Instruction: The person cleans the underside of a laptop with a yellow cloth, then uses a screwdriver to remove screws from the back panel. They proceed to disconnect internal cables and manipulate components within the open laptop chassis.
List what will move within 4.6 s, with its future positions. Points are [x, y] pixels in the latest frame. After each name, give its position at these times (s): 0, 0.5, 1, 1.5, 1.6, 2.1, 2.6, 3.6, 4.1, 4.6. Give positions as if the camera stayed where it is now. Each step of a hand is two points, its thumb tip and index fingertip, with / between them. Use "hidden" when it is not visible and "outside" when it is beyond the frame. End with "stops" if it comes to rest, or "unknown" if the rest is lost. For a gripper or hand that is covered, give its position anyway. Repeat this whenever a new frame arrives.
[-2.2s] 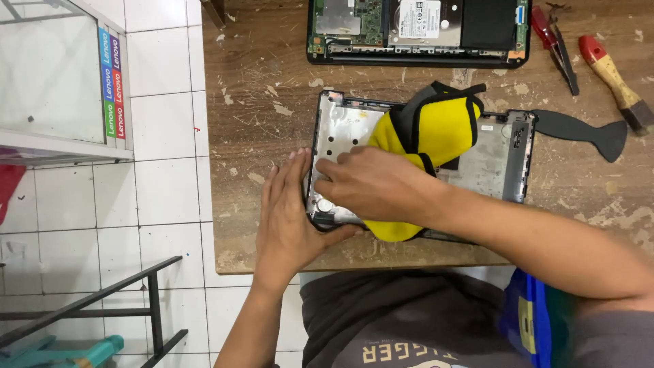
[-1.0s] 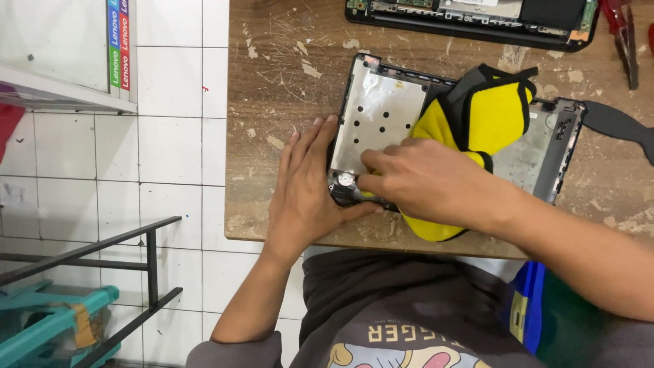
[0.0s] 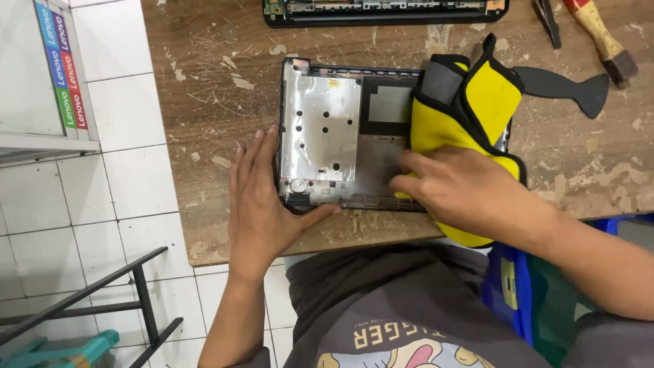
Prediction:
yellow cleaning cloth: [465, 131] [592, 133] [593, 139] [589, 150] [582, 147] [534, 237] [563, 167] [477, 93] [505, 76] [593, 39]
laptop bottom cover: [393, 138] [406, 136] [397, 139] [344, 120] [337, 111] [592, 96] outside outside outside outside
open laptop chassis: [386, 10] [386, 10] [386, 10] [386, 10] [386, 10] [386, 10] [386, 10] [386, 10] outside outside
left hand: [342, 209]/[273, 131] [335, 199]/[277, 129] [273, 140]/[272, 137] [219, 131]/[214, 134] [205, 127]/[207, 126] [367, 52]/[382, 50] [522, 249]/[586, 195] [395, 92]/[420, 82] [326, 22]/[333, 8] [354, 34]/[356, 9]
right hand: [434, 186]/[411, 191] [564, 140]/[556, 122] outside/[650, 104] [593, 131]/[580, 122] [551, 161]/[531, 147] [640, 139]/[623, 145] outside outside [383, 139]/[387, 63] [527, 46]/[528, 6]

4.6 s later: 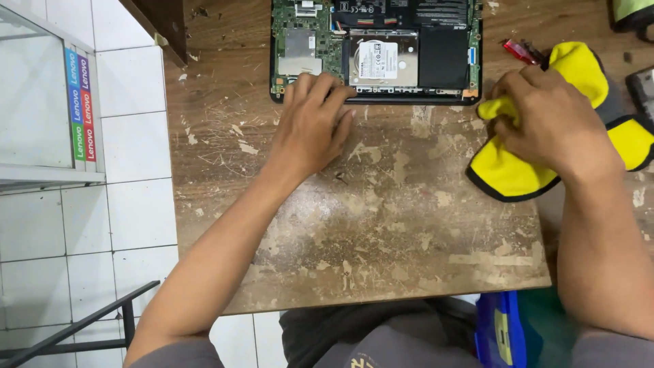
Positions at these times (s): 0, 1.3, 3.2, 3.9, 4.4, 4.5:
yellow cleaning cloth: [557, 128] [614, 161] outside stops
open laptop chassis: [376, 46] [379, 158] [376, 179] stops
red screwdriver: [519, 51] [519, 51] hidden hidden [587, 52] [587, 52]
black tweezers: [520, 92] [520, 92] [520, 92] [557, 72] [535, 104] [531, 107]
left hand: [350, 112]/[352, 92] [374, 234]/[363, 236] [282, 110]/[274, 120] stops
right hand: [502, 127]/[502, 94] [620, 101]/[612, 86] [611, 36]/[598, 62] [575, 40]/[583, 42] [557, 62]/[573, 66] [560, 57]/[572, 62]

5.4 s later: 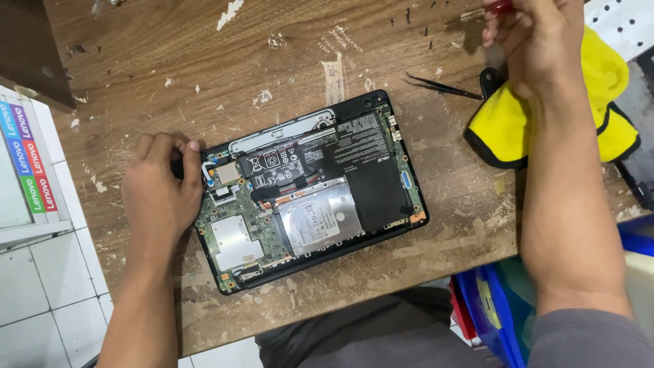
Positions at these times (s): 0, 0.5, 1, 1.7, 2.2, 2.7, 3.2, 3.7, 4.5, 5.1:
red screwdriver: [496, 8] [488, 13] [451, 39] [443, 15] [418, 31] [345, 120] [340, 136] [343, 137] [345, 136] [354, 136]
left hand: [194, 142]/[189, 151] [196, 142]/[190, 151] [194, 141]/[190, 150] [193, 142]/[188, 151] [221, 133]/[215, 127] [304, 128]/[304, 115] [318, 140]/[323, 129] [328, 153]/[324, 136] [323, 148]/[321, 125] [302, 140]/[294, 92]
right hand: outside/[493, 5] [475, 18]/[492, 5] [445, 50]/[453, 35] [443, 16]/[448, 13] [407, 31]/[413, 29] [345, 122]/[349, 114] [341, 132]/[343, 126] [346, 135]/[348, 127] [347, 137]/[352, 129] [358, 137]/[359, 126]

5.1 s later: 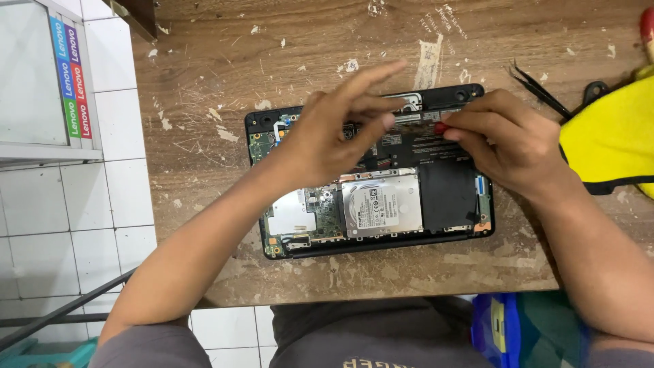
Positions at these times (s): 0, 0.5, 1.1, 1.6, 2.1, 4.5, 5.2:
red screwdriver: [441, 129] [533, 72] [550, 46] [530, 50] [520, 57] [518, 63] [522, 67]
thin black cable: hidden [475, 126] [405, 104] [402, 103] [392, 107] [377, 107] [371, 92]
left hand: [392, 121]/[404, 67] [377, 178]/[383, 110] [368, 123]/[362, 116] [376, 141]/[352, 120] [356, 104]/[350, 115] [315, 117]/[335, 110] [338, 76]/[355, 60]
right hand: [445, 130]/[451, 119] [526, 70]/[568, 40] [543, 47]/[558, 23] [521, 55]/[529, 25] [511, 60]/[511, 39] [514, 67]/[506, 52] [507, 71]/[504, 55]

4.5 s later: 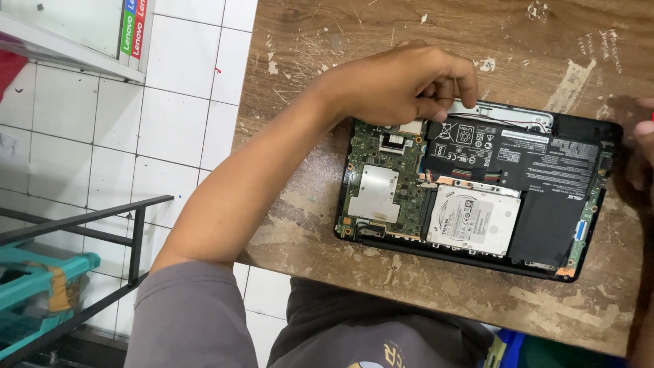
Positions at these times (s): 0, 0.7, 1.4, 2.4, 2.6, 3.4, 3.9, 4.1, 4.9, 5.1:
red screwdriver: [651, 118] outside [575, 141] outside outside [616, 219] outside outside [649, 226] [631, 210]
thin black cable: [506, 121] [525, 103] [569, 126] [632, 113] outside [566, 194] outside outside [501, 328] [479, 326]
left hand: [439, 111]/[468, 110] [511, 77]/[539, 65] [563, 133]/[589, 118] [555, 149]/[571, 138] [544, 140]/[559, 134] [552, 157]/[550, 151] [554, 160]/[563, 155] [541, 219]/[567, 205] outside outside
right hand: [647, 120]/[637, 102] [646, 123]/[647, 105] [552, 136]/[554, 114] [615, 122]/[628, 116] [636, 161]/[647, 145] [599, 228]/[606, 223] [650, 328]/outside outside [601, 258]/[577, 233] [588, 234]/[570, 216]

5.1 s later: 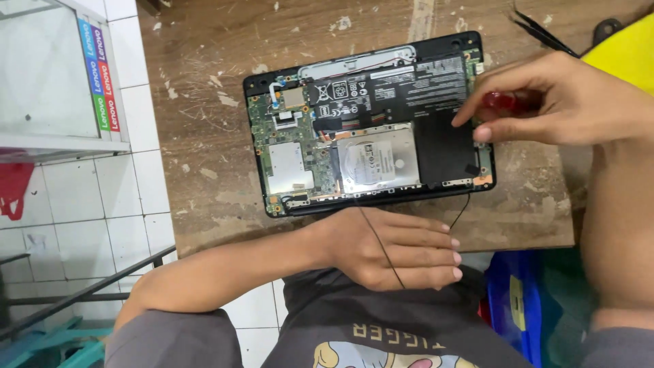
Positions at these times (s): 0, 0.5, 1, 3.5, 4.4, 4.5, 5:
yellow cleaning cloth: [625, 53] [625, 53] [625, 53] hidden [449, 86] [481, 91] [556, 128]
red screwdriver: [501, 102] [509, 27] [506, 56] hidden hidden hidden [501, 109]
thin black cable: [386, 250] [358, 97] [365, 52] [402, 144] [315, 35] [321, 43] [333, 52]
left hand: [441, 281]/[459, 271] [307, 33]/[326, 30] outside outside outside outside outside
right hand: [475, 138]/[460, 129] [494, 44]/[500, 26] [490, 59]/[484, 38] unknown

